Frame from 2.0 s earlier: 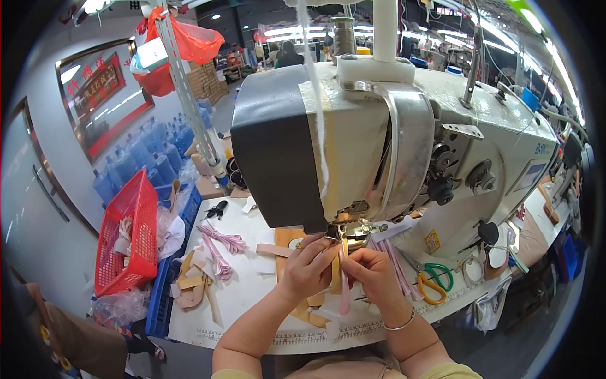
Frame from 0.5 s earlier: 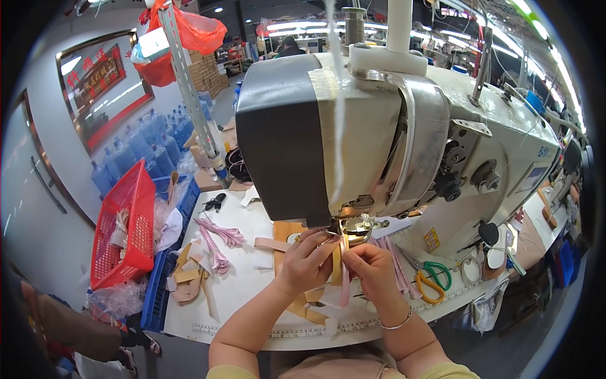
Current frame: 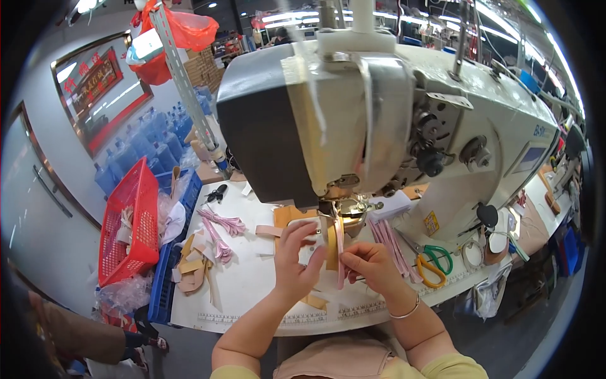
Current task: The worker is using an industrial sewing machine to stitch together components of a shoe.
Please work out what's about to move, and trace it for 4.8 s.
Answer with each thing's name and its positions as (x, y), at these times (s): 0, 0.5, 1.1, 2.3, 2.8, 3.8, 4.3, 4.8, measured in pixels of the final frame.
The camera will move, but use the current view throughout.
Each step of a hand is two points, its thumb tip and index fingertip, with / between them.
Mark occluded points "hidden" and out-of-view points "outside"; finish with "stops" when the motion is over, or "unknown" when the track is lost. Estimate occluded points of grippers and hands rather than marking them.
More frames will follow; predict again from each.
tan shoe strap with pink trim: (337, 252) (336, 248) (333, 250) (331, 250) (337, 248) (341, 245) (337, 236) (338, 235)
left hand: (323, 248)/(314, 225) (335, 277)/(333, 272) (326, 279)/(330, 269) (335, 276)/(336, 274) (324, 255)/(319, 239) (326, 240)/(337, 226) (321, 237)/(322, 235) (334, 243)/(330, 250)
right hand: (345, 257)/(341, 259) (351, 275)/(352, 271) (343, 283)/(346, 282) (342, 285)/(346, 282) (342, 281)/(347, 283) (343, 263)/(347, 266) (340, 244)/(344, 249) (353, 249)/(355, 239)

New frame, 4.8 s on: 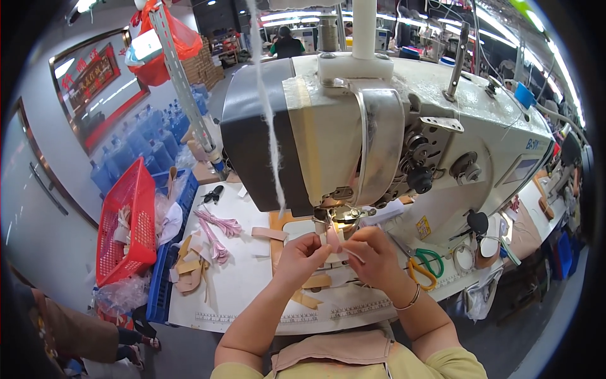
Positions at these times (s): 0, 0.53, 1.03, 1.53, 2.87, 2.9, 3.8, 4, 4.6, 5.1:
tan shoe strap with pink trim: (333, 240) (323, 233) (322, 228) (325, 228) (325, 226) (325, 226) (337, 258) (333, 259) (329, 265) (329, 265)
left hand: (330, 247)/(326, 253) (322, 225)/(320, 231) (316, 219)/(315, 219) (315, 221)/(317, 219) (317, 221)/(318, 222) (316, 221)/(318, 222) (328, 245)/(332, 246) (335, 293)/(339, 284) (321, 317)/(322, 315) (317, 320)/(316, 318)
right hand: (348, 254)/(350, 245) (342, 240)/(338, 233) (343, 240)/(339, 232) (342, 241)/(341, 233) (346, 238)/(342, 226) (346, 238)/(342, 226) (348, 265)/(342, 271) (404, 263)/(405, 261) (395, 300)/(392, 291) (416, 286)/(415, 281)

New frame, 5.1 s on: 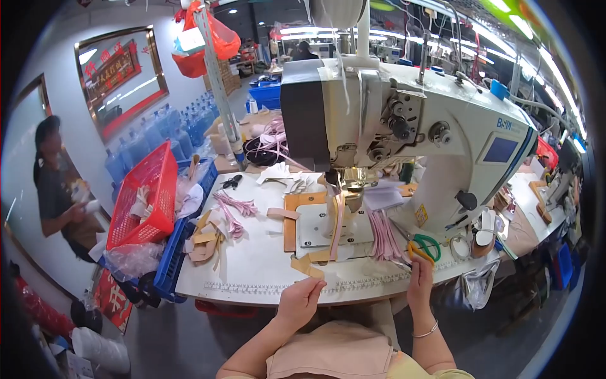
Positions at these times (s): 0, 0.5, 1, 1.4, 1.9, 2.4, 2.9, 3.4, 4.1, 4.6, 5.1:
tan shoe strap with pink trim: (337, 226) (337, 226) (337, 226) (341, 223) (345, 223) (344, 217) (343, 206) (341, 201) (325, 194) (328, 186) (322, 177)
small dark thread snips: (398, 264) (354, 271) (372, 271) (362, 210) (364, 201) (361, 200) (362, 202) (360, 198) (358, 211) (348, 219) (386, 238)
left hand: (323, 286)/(322, 284) (319, 288)/(318, 286) (289, 334)/(295, 326) (318, 217)/(321, 201) (331, 214)/(340, 206) (335, 214)/(341, 201) (332, 215)/(340, 203) (327, 208)/(334, 201) (324, 165)/(334, 166) (330, 175)/(331, 168) (305, 204)/(304, 198)
right hand: (414, 266)/(414, 260) (347, 253)/(342, 262) (359, 271)/(360, 264) (341, 217)/(337, 225) (343, 223)/(337, 231) (344, 218)/(337, 224) (342, 217)/(333, 225) (344, 211)/(334, 217) (341, 229)/(335, 230) (347, 232)/(342, 231) (388, 239)/(379, 247)

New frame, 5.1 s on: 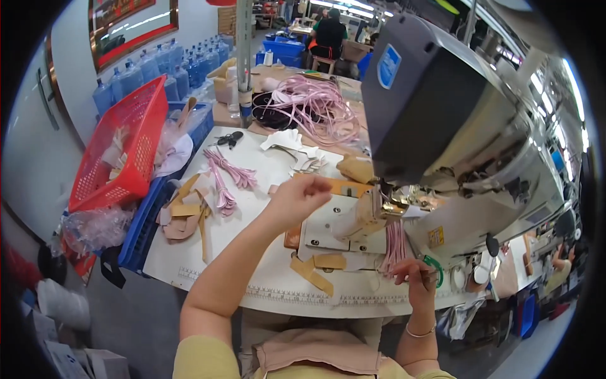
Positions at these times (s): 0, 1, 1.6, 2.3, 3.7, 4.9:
beige and tan shoe strap with white tab: (275, 190) (275, 190) (305, 186) (324, 304) (357, 282) (366, 232)
small dark thread snips: (426, 277) hidden (352, 255) (346, 317) (378, 295) (401, 223)
tan shoe strap: (329, 262) (330, 246) (340, 263) (358, 261) stops
tan shoe strap: (312, 275) (253, 229) (247, 222) (240, 214) stops
narrow pink trim strip: hidden hidden hidden hidden (357, 274) (368, 253)
left hand: (327, 198)/(326, 189) (266, 244)/(265, 232) (311, 179)/(318, 170) (315, 272)/(328, 275) (353, 269)/(367, 264) (370, 204)/(365, 216)
right hand: (412, 266)/(399, 270) (338, 256)/(339, 250) (335, 256)/(348, 234) (335, 337)/(332, 329) (361, 300)/(363, 296) (379, 221)/(379, 232)

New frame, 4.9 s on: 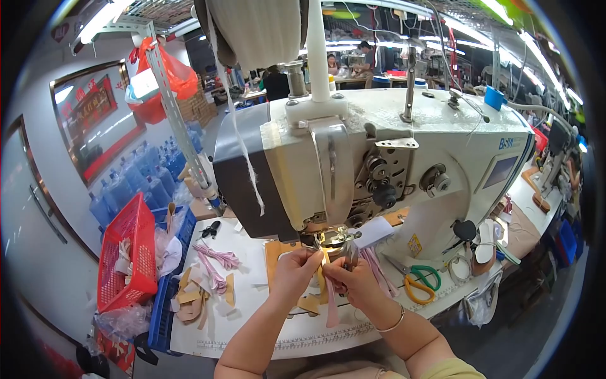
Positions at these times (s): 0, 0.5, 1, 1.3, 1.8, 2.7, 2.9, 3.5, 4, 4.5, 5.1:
beige and tan shoe strap with white tab: (323, 277) (324, 274) (324, 280) (323, 277) (323, 264) (312, 252) (313, 253) (313, 253) (281, 248) (282, 258) (283, 257)
small dark thread snips: (350, 259) (352, 279) (360, 309) (358, 303) (351, 270) hidden hidden hidden hidden hidden hidden
narrow pink trim strip: (331, 294) (329, 282) (330, 282) (329, 277) (327, 265) hidden hidden hidden (281, 244) (280, 254) (281, 254)
left hand: (319, 252)/(321, 262) (324, 279)/(322, 282) (332, 310)/(333, 311) (330, 302)/(332, 304) (320, 265)/(319, 273) (308, 249)/(311, 246) (307, 246)/(310, 245) (306, 242)/(310, 239) (307, 248)/(310, 252) (311, 253)/(315, 253) (316, 267)/(319, 273)
right hand: (327, 265)/(333, 274) (330, 288)/(332, 291) (340, 320)/(343, 320) (338, 313)/(339, 314) (328, 278)/(331, 282) (334, 269)/(325, 258) (333, 265)/(325, 256) (335, 265)/(327, 256) (328, 270)/(325, 261) (333, 264)/(330, 252) (333, 264)/(331, 252)

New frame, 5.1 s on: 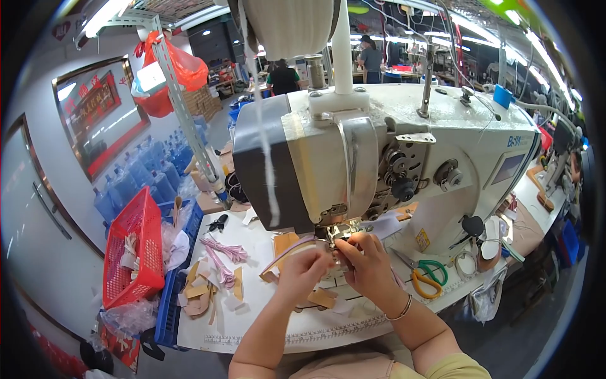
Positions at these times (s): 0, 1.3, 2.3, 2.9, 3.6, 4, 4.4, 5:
beige and tan shoe strap with white tab: (294, 249) (347, 291) (332, 276) (294, 234) (313, 273) stops
small dark thread snips: hidden (365, 297) (350, 263) (399, 254) hidden hidden hidden (376, 296)
tan shoe strap: (321, 298) (321, 298) (321, 298) (321, 298) (325, 302) (338, 315) (370, 325) (358, 302)
narrow pink trim strip: (292, 246) (340, 279) hidden hidden hidden hidden hidden hidden
narrow pink trim strip: hidden hidden hidden hidden hidden hidden (389, 264) (351, 300)
left hand: (326, 259)/(329, 265) (332, 270)/(339, 263) (309, 250)/(318, 243) (296, 241)/(300, 232) (309, 306)/(308, 298) (306, 331)/(308, 327) (362, 322)/(360, 312) (338, 288)/(343, 280)
right hand: (344, 256)/(342, 244) (347, 302)/(339, 304) (329, 264)/(325, 267) (396, 256)/(398, 255) (339, 302)/(341, 295) (339, 327)/(344, 324) (392, 259)/(396, 258) (356, 301)/(357, 302)

